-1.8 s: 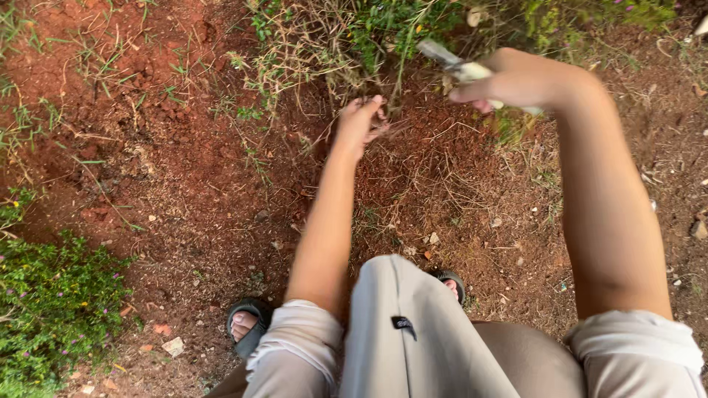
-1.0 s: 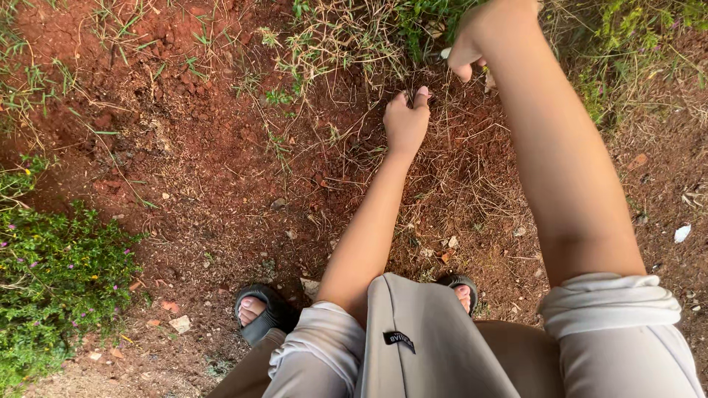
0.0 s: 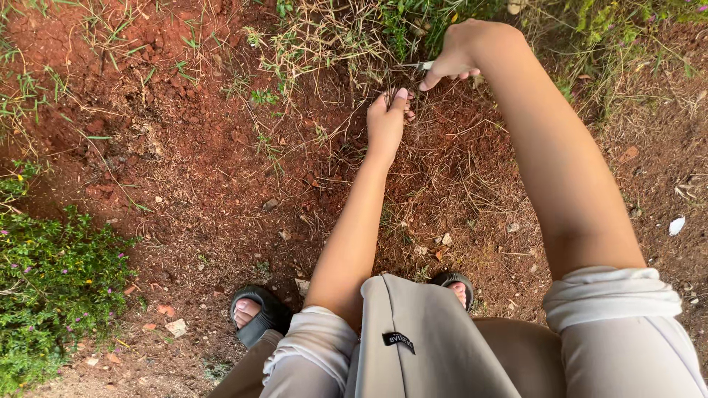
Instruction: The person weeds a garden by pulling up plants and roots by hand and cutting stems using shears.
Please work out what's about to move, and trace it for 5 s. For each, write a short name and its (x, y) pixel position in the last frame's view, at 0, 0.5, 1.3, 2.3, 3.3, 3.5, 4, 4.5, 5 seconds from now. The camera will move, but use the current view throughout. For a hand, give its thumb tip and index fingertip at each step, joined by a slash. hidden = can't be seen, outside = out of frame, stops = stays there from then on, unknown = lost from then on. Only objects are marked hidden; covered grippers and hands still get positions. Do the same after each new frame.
white-handled pruning shears: (426, 66) (423, 69) (489, 96) (430, 99) (437, 126) (457, 163) (438, 223) (640, 261) (424, 239)
small tuft of thin roots: (393, 96) (389, 98) (401, 125) (396, 128) (384, 175) (417, 187) (477, 208) (588, 249) hidden
left hand: (404, 91)/(409, 100) (402, 92)/(405, 103) (407, 134)/(393, 124) (400, 137)/(387, 124) (388, 181)/(376, 167) (428, 201)/(416, 178) (388, 183)/(394, 167) (357, 171)/(365, 159) (358, 177)/(355, 157)
right hand: (429, 92)/(467, 75) (422, 87)/(458, 73) (471, 116)/(508, 122) (413, 118)/(473, 121) (418, 145)/(457, 138) (439, 174)/(466, 179) (425, 211)/(429, 230) (671, 236)/(651, 229) (414, 242)/(416, 244)

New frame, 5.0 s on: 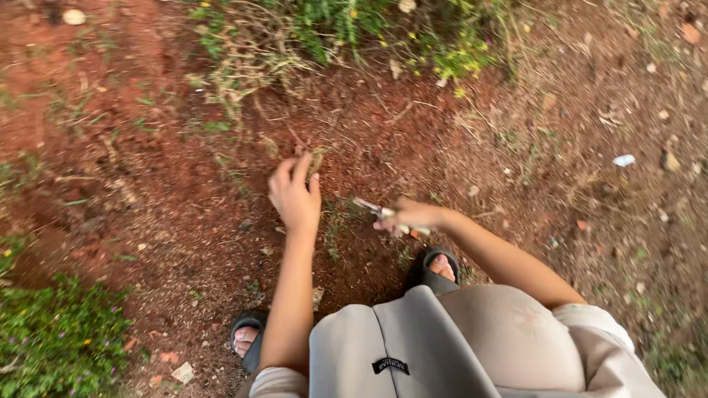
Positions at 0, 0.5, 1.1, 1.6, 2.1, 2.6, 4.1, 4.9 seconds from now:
white-handled pruning shears: (389, 216) (423, 161) (413, 173) (410, 169) (415, 169) (411, 169) (391, 168) (391, 168)
clump of dry grassy weeds: (257, 53) (257, 53) (257, 53) (257, 53) (259, 56) (260, 68) (275, 51) (257, 58)
left hand: (314, 173)/(306, 156) (350, 197)/(359, 194) (248, 136)/(237, 128) (224, 75)/(216, 58) (227, 85)/(231, 83) (290, 120)/(289, 114) (257, 58)/(243, 49) (237, 81)/(228, 69)
right hand: (380, 220)/(386, 224) (414, 165)/(401, 161) (409, 185)/(400, 182) (405, 180)/(395, 178) (410, 183)/(401, 176) (407, 181)/(399, 175) (292, 45)/(301, 44) (285, 67)/(283, 58)

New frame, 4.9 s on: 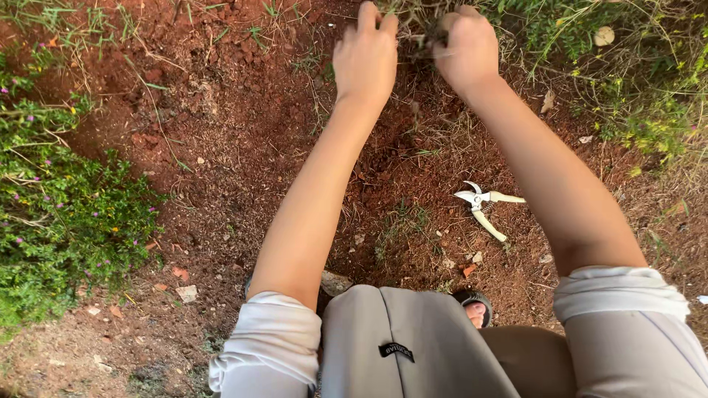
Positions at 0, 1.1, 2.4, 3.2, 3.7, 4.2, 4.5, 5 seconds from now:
clump of dry grassy weeds: (420, 24) (437, 13) (425, 30) (434, 38) (443, 46) (458, 85) (508, 108) outside
left hand: (389, 42)/(387, 23) (369, 68)/(367, 54) (438, 69)/(427, 34) (446, 82)/(434, 54) (439, 78)/(440, 57) (444, 114)/(442, 94) (473, 135)/(484, 101) (500, 13)/(459, 4)
right hand: (439, 46)/(444, 36) (472, 14)/(470, 11) (449, 37)/(456, 33) (453, 57)/(462, 50) (451, 71)/(458, 61) (459, 102)/(470, 99) (494, 124)/(504, 124) outside

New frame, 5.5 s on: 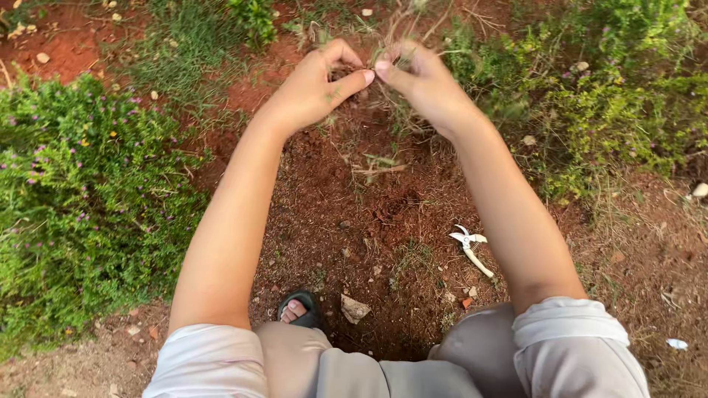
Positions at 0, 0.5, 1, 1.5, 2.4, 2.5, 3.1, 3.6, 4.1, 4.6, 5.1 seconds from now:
clump of dry grassy weeds: (387, 72) (364, 94) (362, 115) (372, 129) (380, 143) (386, 143) (402, 127) (440, 117) (490, 110) (448, 139) (422, 151)
left hand: (371, 80)/(359, 72) (354, 95)/(337, 84) (362, 112)/(361, 104) (372, 115)/(369, 105) (370, 122)/(371, 121) (375, 122)/(375, 119) (366, 117)/(363, 94) (375, 164)/(377, 135) (466, 160)/(464, 153) (406, 182)/(399, 190) (380, 189)/(373, 173)
right hand: (383, 73)/(388, 65) (367, 108)/(367, 63) (357, 125)/(363, 122) (368, 123)/(374, 140) (376, 135)/(385, 139) (379, 140)/(391, 149) (406, 148)/(417, 146) (456, 83)/(461, 103) (521, 53)/(521, 81) (449, 139)/(461, 141) (442, 167)/(438, 161)

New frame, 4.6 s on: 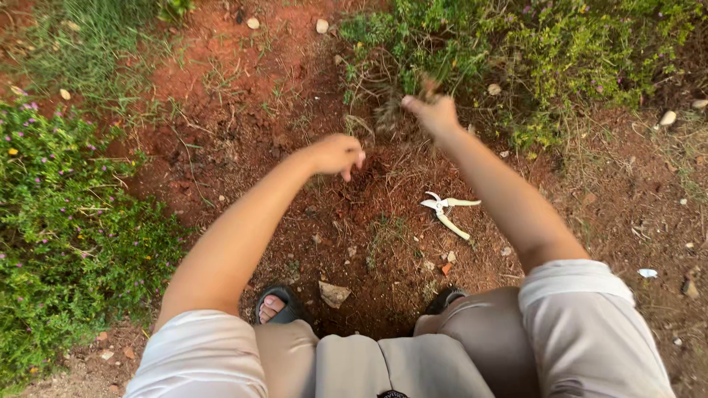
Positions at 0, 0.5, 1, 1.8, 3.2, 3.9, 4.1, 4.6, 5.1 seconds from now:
clump of dry grassy weeds: (404, 99) (377, 117) (414, 81) (359, 173) (389, 176) (415, 131) (404, 122) (351, 190) (365, 211)
left hand: (363, 156)/(357, 165) (337, 168)/(328, 150) (339, 163)/(336, 143) (330, 173)/(336, 175) (396, 211)/(390, 198) (342, 185)/(350, 162) (322, 166)/(334, 150) (319, 205)/(318, 205) (341, 205)/(328, 191)
right hand: (404, 100)/(419, 99) (401, 133)/(396, 127) (425, 61)/(425, 73) (366, 187)/(359, 191) (380, 205)/(379, 196) (397, 148)/(424, 127) (398, 150)/(405, 142) (366, 205)/(361, 194) (397, 220)/(376, 210)

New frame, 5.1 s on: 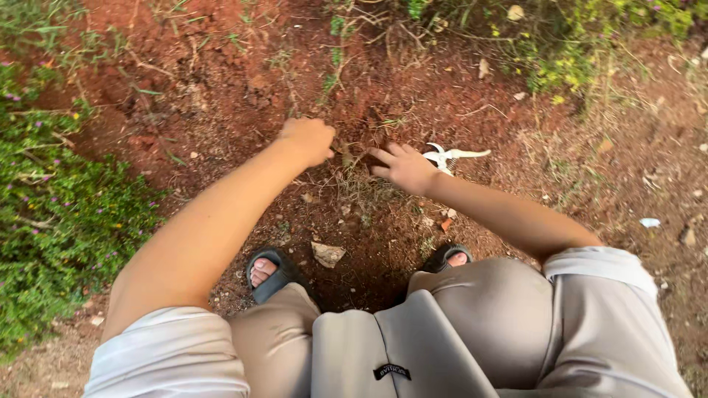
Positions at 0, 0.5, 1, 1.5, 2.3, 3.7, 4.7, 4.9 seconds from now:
white-handled pruning shears: (448, 157) (448, 157) (458, 160) (481, 147) (539, 135) (523, 95) (460, 33) (455, 31)
yellow-green leafy sprig: (562, 72) (562, 72) (562, 72) (562, 72) (493, 115) (459, 109) (482, 102) (483, 103)
left hand: (331, 165)/(317, 149) (313, 153)/(314, 139) (339, 142)/(352, 135) (456, 96)/(462, 74) (446, 67)/(457, 63) (424, 85)/(423, 75) (438, 86)/(433, 77) (431, 87)/(427, 77)
right hand: (395, 181)/(372, 170) (660, 179)/(699, 183) (448, 192)/(465, 142) (468, 171)/(486, 147) (538, 136)/(508, 133) (509, 123)/(500, 98) (481, 54)/(486, 49) (475, 49)/(480, 45)

